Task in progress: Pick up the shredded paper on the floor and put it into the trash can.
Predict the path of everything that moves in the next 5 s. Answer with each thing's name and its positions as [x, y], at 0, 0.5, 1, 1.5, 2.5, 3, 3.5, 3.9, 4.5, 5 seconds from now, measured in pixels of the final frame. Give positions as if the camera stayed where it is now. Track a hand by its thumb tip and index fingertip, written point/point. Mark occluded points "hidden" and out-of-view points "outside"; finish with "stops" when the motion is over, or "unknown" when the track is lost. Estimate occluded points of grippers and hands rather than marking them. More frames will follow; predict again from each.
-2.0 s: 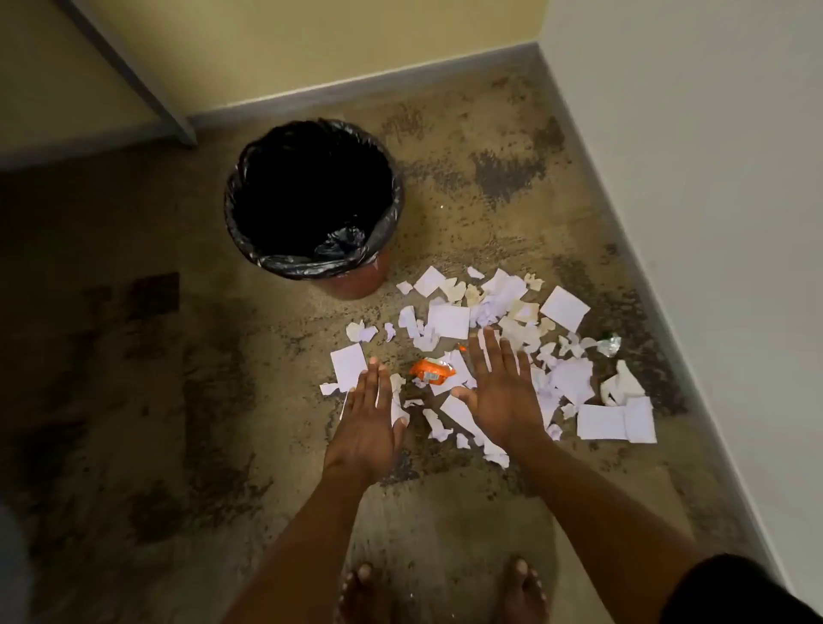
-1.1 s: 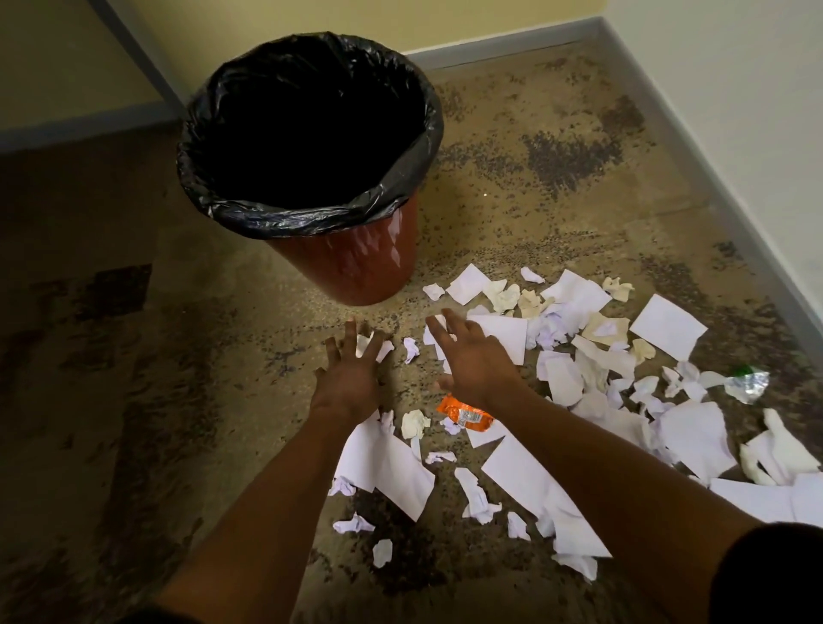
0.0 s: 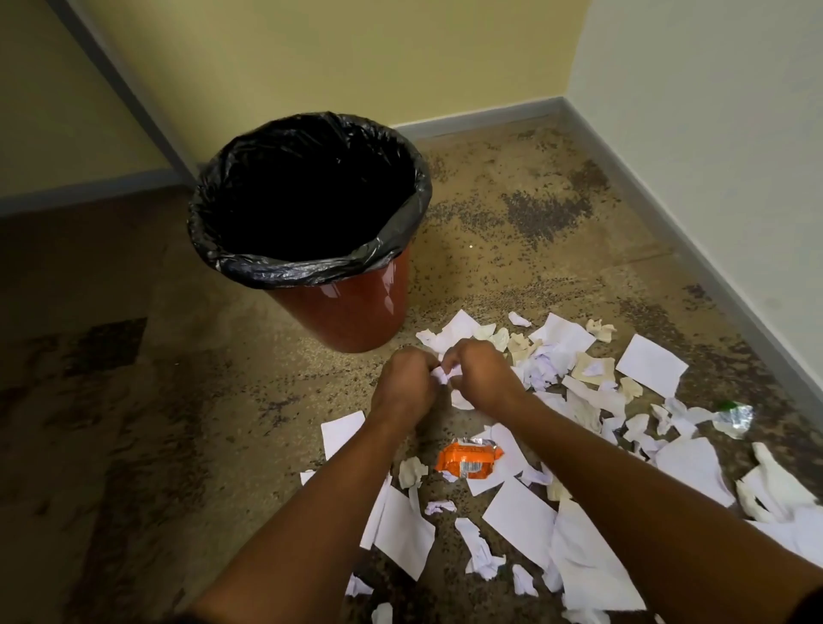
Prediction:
bunch of small white paper scraps: [446, 373] [444, 224] [303, 162] hidden hidden hidden hidden hidden hidden hidden
orange wrapper bunched with white paper: [468, 459] [468, 459] [468, 459] [468, 459] [468, 459] [480, 484] [491, 473] [486, 382] [374, 172] [335, 199]
left hand: [433, 378]/[439, 381] [437, 227]/[437, 241] [310, 203]/[323, 179] [317, 214]/[322, 160] [459, 563]/[439, 450] [472, 522]/[453, 475] [460, 501]/[461, 488] [469, 394]/[468, 413] [342, 177]/[350, 192] [303, 210]/[307, 214]
right hand: [450, 380]/[444, 373] [453, 221]/[460, 222] [337, 212]/[324, 200] [354, 201]/[330, 166] [513, 535]/[448, 450] [497, 477]/[464, 459] [493, 469]/[485, 454] [490, 395]/[485, 391] [380, 168]/[373, 172] [339, 215]/[336, 187]

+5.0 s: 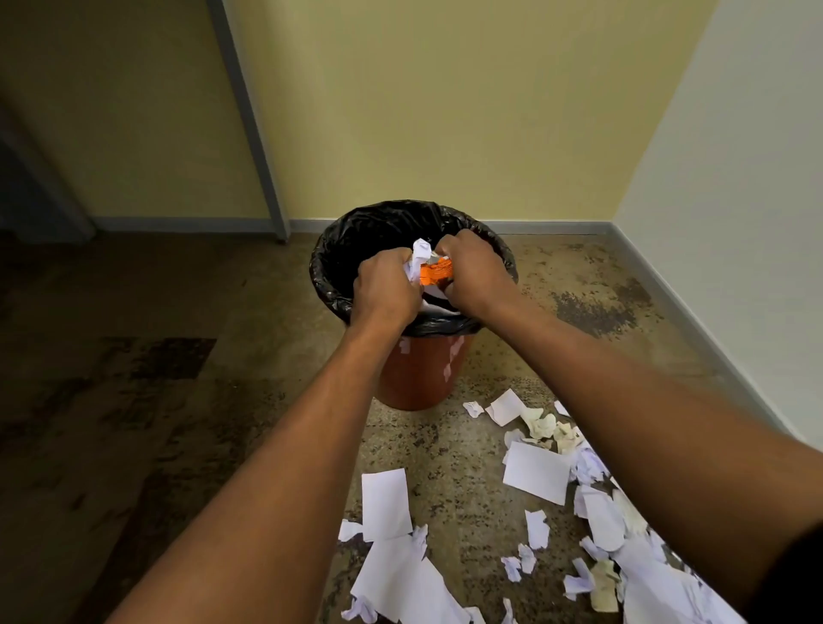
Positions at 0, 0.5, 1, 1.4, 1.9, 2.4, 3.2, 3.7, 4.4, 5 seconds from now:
bunch of flat white paper sheets: [392, 566] [392, 566] [392, 566] [391, 577] [389, 567] [383, 541] [432, 521] [469, 385] [424, 295] hidden
left hand: [416, 273]/[418, 277] [405, 288]/[411, 256] [402, 480]/[399, 453] outside/[384, 615] outside/[355, 564] [370, 600]/[360, 547] [414, 544]/[421, 533] [447, 395]/[452, 367] [407, 299]/[407, 260] [407, 310]/[417, 278]
right hand: [441, 283]/[442, 261] [446, 299]/[451, 233] [441, 480]/[432, 435] outside/[395, 566] [431, 618]/[378, 526] [418, 582]/[374, 523] [456, 523]/[447, 519] [495, 383]/[490, 379] [454, 292]/[452, 274] [466, 292]/[464, 270]

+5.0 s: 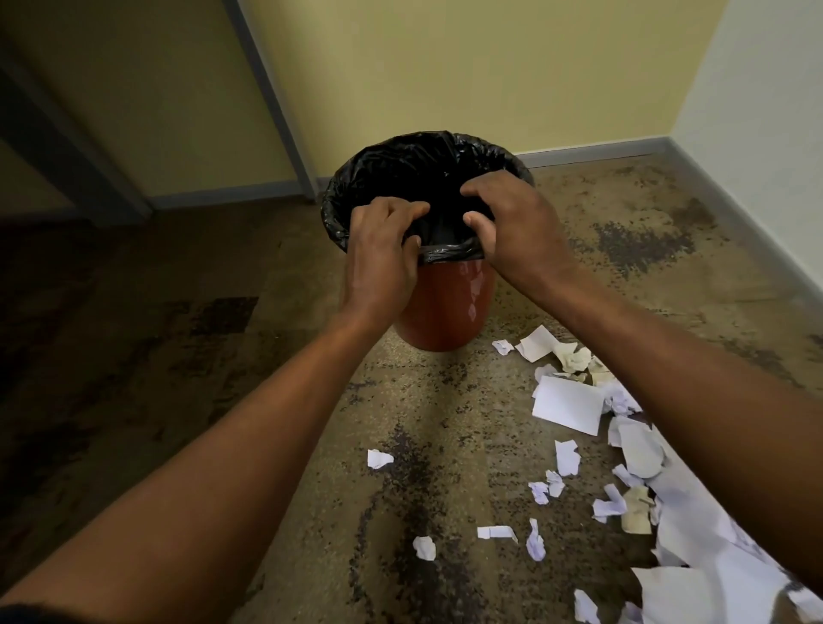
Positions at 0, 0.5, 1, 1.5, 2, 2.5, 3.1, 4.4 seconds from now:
wad of small white paper bits: [541, 502] [541, 502] [540, 513] [526, 551] [530, 551] [532, 545] [516, 384] hidden
left hand: [411, 239]/[419, 204] [405, 425]/[411, 393] [395, 505]/[412, 456] [423, 577]/[444, 528] [501, 558]/[506, 525] [526, 549]/[525, 530] [501, 371]/[504, 355] [560, 279]/[582, 254]
right hand: [470, 213]/[466, 189] [531, 414]/[515, 395] [576, 512]/[532, 448] [566, 583]/[513, 495] [561, 570]/[521, 504] [539, 551]/[529, 510] [504, 388]/[501, 351] [597, 256]/[608, 217]

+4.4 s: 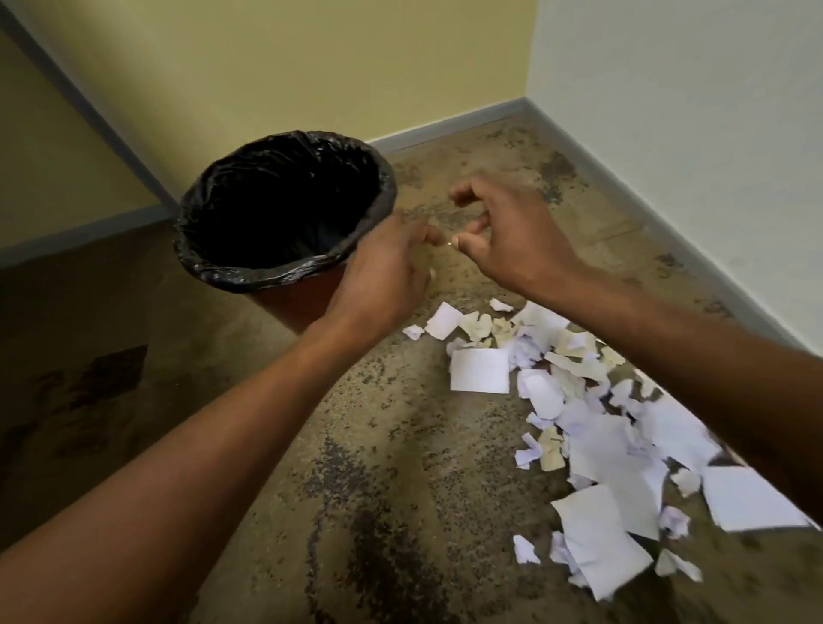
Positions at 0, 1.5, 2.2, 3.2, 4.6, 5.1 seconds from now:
long creased white paper piece: [599, 540] [560, 514] [535, 359] [274, 240] hidden hidden
bunch of crumpled white paper scraps: [562, 552] [565, 541] [546, 540] [546, 540] [566, 548] [548, 519]
left hand: [426, 268]/[439, 239] [549, 523]/[554, 506] [506, 356]/[523, 353] [269, 274]/[224, 213] [543, 550]/[575, 522] [540, 508]/[543, 503]
right hand: [452, 240]/[453, 200] [594, 511]/[572, 488] [567, 367]/[544, 361] [321, 206]/[294, 181] [672, 575]/[647, 500] [635, 534]/[619, 530]

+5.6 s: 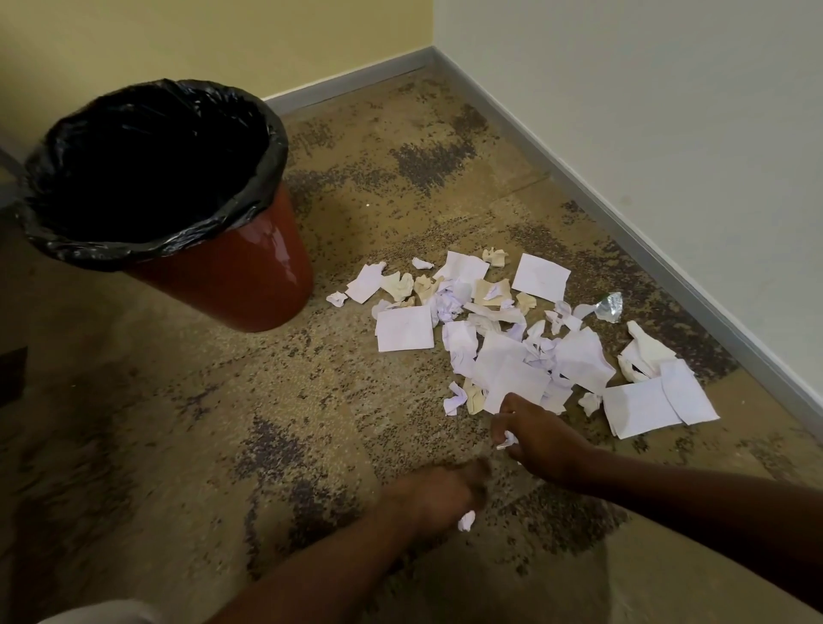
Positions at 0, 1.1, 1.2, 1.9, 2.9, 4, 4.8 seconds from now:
bunch of crumpled white paper scraps: [486, 470] [185, 154] [151, 155] hidden hidden hidden hidden
white rectangular paper sheet: [514, 383] [514, 383] [514, 383] [514, 383] [508, 392] [461, 281] [135, 170]
left hand: [463, 513]/[477, 499] [164, 167]/[172, 153] [136, 171]/[140, 157] [195, 185]/[161, 126] [493, 405]/[479, 333] [430, 279]/[445, 283] [126, 179]/[129, 160]
right hand: [498, 445]/[499, 444] [192, 168]/[183, 143] [159, 167]/[150, 141] [227, 182]/[198, 114] [522, 418]/[488, 331] [476, 289]/[464, 283] [176, 169]/[157, 159]

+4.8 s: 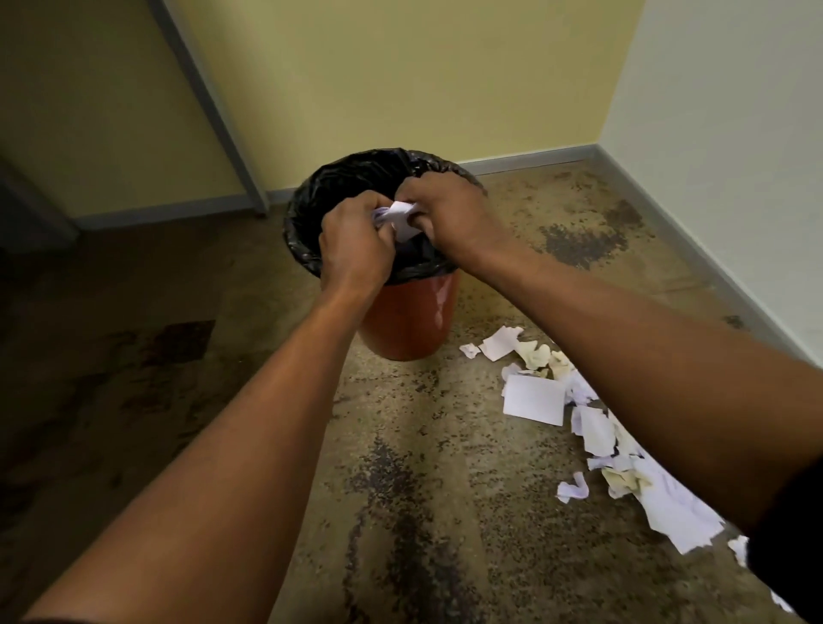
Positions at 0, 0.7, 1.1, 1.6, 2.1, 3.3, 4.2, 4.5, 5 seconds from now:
white paper square with scraps: [534, 399] [534, 399] [534, 399] [545, 401] [559, 418] [491, 242] [410, 256] hidden hidden
left hand: [386, 223]/[391, 209] [451, 233]/[457, 186] [545, 400]/[551, 343] [530, 423]/[540, 370] [538, 411]/[553, 390] [465, 264]/[472, 249] [390, 252]/[358, 193] [397, 246]/[376, 186] [513, 313]/[525, 277]
right hand: [421, 222]/[409, 212] [504, 258]/[500, 214] [630, 420]/[634, 350] [595, 466]/[584, 394] [599, 443]/[581, 427] [507, 239]/[500, 235] [415, 246]/[408, 175] [421, 229]/[413, 172] [565, 288]/[559, 257]

